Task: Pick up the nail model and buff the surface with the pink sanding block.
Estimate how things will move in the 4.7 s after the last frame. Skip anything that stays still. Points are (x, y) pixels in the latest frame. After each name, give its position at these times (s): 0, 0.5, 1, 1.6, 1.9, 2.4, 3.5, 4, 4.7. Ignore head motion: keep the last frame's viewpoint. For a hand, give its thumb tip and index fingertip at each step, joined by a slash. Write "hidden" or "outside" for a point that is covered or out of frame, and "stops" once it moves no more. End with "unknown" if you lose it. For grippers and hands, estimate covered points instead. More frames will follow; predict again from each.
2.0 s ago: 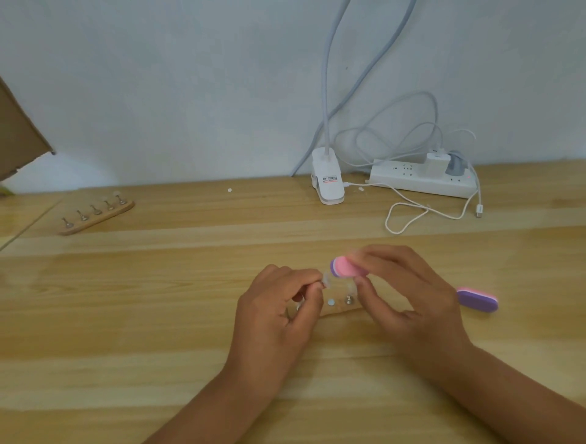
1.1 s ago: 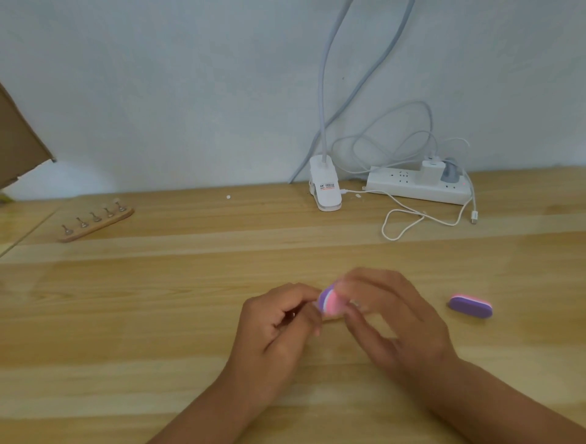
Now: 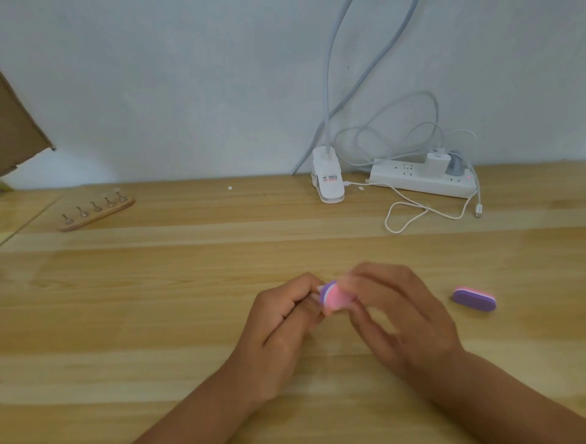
pink and purple sanding block: (336, 297) (349, 271) (345, 273) (350, 289) (333, 305) (338, 300) (359, 272) (343, 283) (344, 283)
clear nail tip on metal peg: (316, 297) (331, 294) (328, 286) (330, 293) hidden hidden (325, 282) (324, 286) (315, 286)
left hand: (325, 292)/(333, 316) (329, 289)/(338, 312) (325, 287)/(335, 284) (327, 288)/(336, 288) (326, 288)/(335, 287) (331, 290)/(340, 298) (322, 282)/(333, 307) (321, 284)/(329, 315) (313, 285)/(314, 314)
right hand: (354, 288)/(347, 267) (361, 278)/(358, 251) (360, 278)/(349, 254) (371, 278)/(351, 263) (359, 284)/(334, 274) (357, 287)/(342, 267) (363, 281)/(356, 255) (357, 281)/(346, 261) (355, 281)/(340, 257)

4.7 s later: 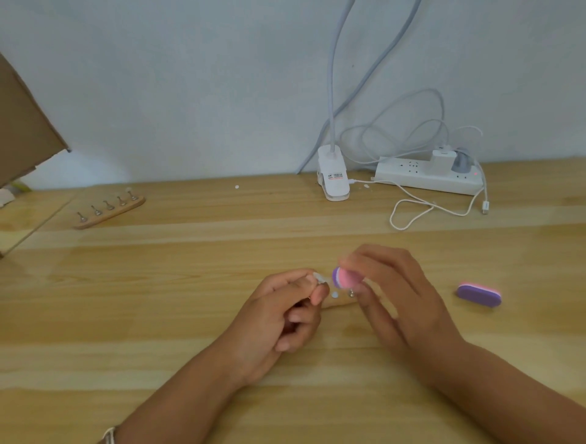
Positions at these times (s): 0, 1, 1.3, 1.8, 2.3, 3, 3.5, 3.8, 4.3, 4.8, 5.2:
pink and purple sanding block: (347, 276) (334, 296) (330, 307) (332, 309) (335, 298) (344, 280) (332, 297) (327, 306) (343, 285) (343, 276) (345, 285)
clear nail tip on metal peg: (319, 279) (320, 282) hidden hidden hidden (329, 287) (329, 289) (330, 290) (330, 291) (334, 289) (337, 300)
left hand: (317, 279)/(317, 306) (322, 279)/(318, 309) (331, 290)/(328, 315) (343, 293)/(343, 317) (339, 292)/(344, 311) (334, 288)/(344, 305) (333, 289)/(340, 287) (333, 291)/(342, 289) (336, 291)/(343, 292) (335, 292)/(343, 293) (339, 299)/(346, 302)
right hand: (358, 275)/(343, 252) (359, 286)/(335, 266) (353, 284)/(329, 276) (357, 289)/(330, 277) (361, 279)/(333, 267) (369, 269)/(345, 259) (362, 281)/(335, 269) (359, 286)/(333, 277) (363, 273)/(338, 266) (367, 276)/(345, 259) (373, 278)/(350, 260)

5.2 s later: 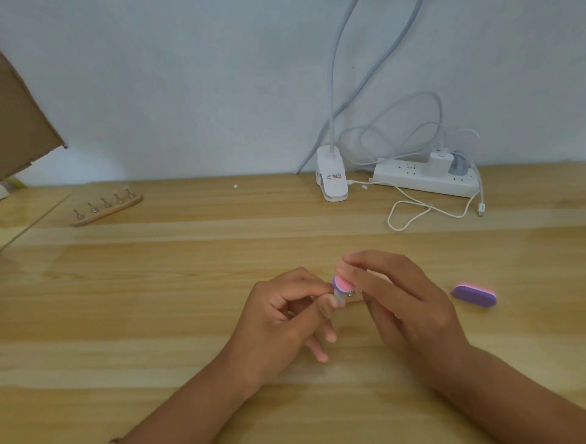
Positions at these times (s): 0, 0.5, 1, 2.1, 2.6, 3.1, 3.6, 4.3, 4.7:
pink and purple sanding block: (343, 285) (334, 294) (341, 280) (368, 243) (369, 244) (361, 250) (360, 251) (359, 254) (342, 269)
clear nail tip on metal peg: (336, 299) (331, 291) (325, 284) (336, 287) (332, 296) (323, 304) stops
clear nail tip on metal peg: (352, 291) (352, 291) (352, 291) (352, 291) (352, 291) (344, 295) (350, 301) (328, 277) (330, 279)
wooden nail display stand: (342, 298) (342, 298) (342, 298) (342, 298) (339, 303) (334, 305) (335, 306) (329, 307) (329, 307)
left hand: (338, 298)/(345, 301) (335, 296)/(343, 294) (328, 287)/(338, 293) (341, 293)/(344, 295) (342, 306)/(335, 295) (344, 306)/(342, 300) (351, 305)/(350, 306) (327, 275)/(332, 277) (327, 273)/(337, 275)
right hand: (371, 278)/(349, 260) (361, 284)/(340, 265) (365, 281)/(344, 265) (373, 255)/(366, 235) (373, 256)/(367, 235) (366, 261)/(359, 241) (365, 262)/(358, 241) (365, 263)/(357, 244) (361, 272)/(347, 251)

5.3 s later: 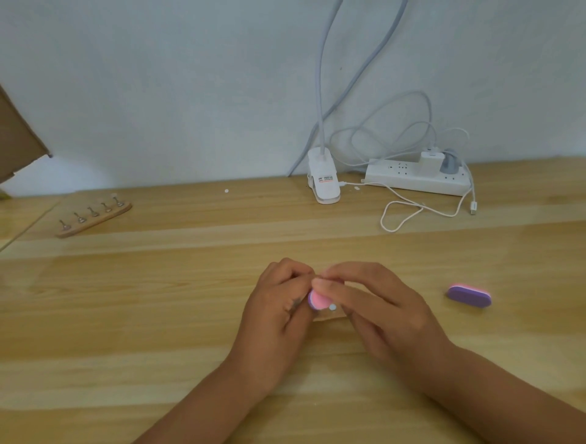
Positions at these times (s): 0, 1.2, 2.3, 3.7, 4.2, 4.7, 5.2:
pink and purple sanding block: (320, 298) (326, 298) (337, 277) (328, 292) (329, 292) (329, 292) (343, 270)
right hand: (350, 286)/(324, 271) (354, 281)/(331, 269) (358, 275)/(335, 261) (356, 283)/(329, 266) (355, 286)/(329, 268) (356, 281)/(328, 270) (359, 271)/(343, 254)

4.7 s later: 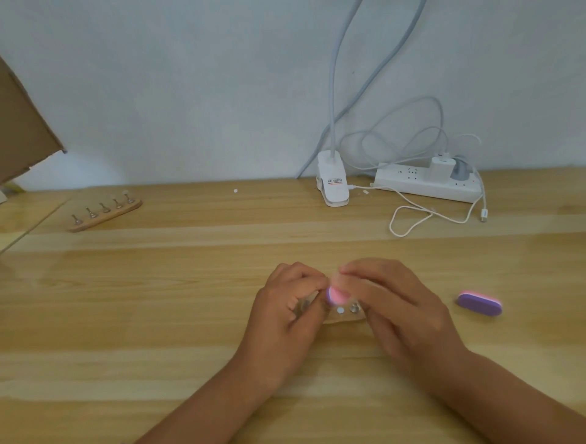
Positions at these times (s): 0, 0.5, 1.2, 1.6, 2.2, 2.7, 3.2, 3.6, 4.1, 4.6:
pink and purple sanding block: (338, 294) (353, 273) (349, 278) (338, 295) (337, 287) (341, 285) (360, 265) (348, 275) (350, 271) (335, 286)
clear nail tip on metal peg: hidden (337, 284) (335, 287) hidden hidden hidden (325, 272) (332, 281) (336, 284) hidden
left hand: (338, 284)/(348, 290) (338, 282)/(348, 292) (337, 283)/(349, 289) (340, 286)/(350, 295) (342, 285)/(352, 294) (335, 287)/(344, 293) (326, 276)/(342, 267) (334, 282)/(355, 285) (329, 282)/(348, 280) (336, 283)/(341, 275)
right hand: (366, 284)/(338, 272) (370, 274)/(354, 256) (366, 277)/(351, 260) (360, 287)/(342, 268) (363, 285)/(340, 266) (366, 285)/(342, 268) (370, 272)/(361, 252) (364, 278)/(352, 262) (369, 273)/(353, 259) (358, 286)/(340, 265)

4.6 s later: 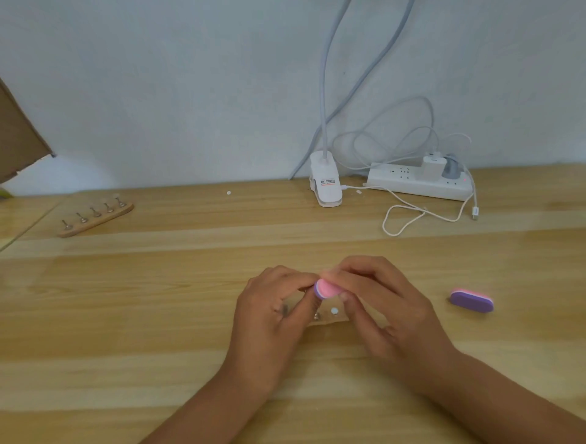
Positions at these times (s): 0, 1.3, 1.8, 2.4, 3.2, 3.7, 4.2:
pink and purple sanding block: (328, 287) (331, 287) (324, 291) (335, 281) (341, 278) (337, 283) (333, 291)
left hand: (328, 285)/(333, 277) (329, 289)/(336, 289) (326, 293)/(335, 294) (332, 288)/(338, 288) (327, 288)/(337, 286) (333, 288)/(341, 277) (331, 287)/(340, 275)

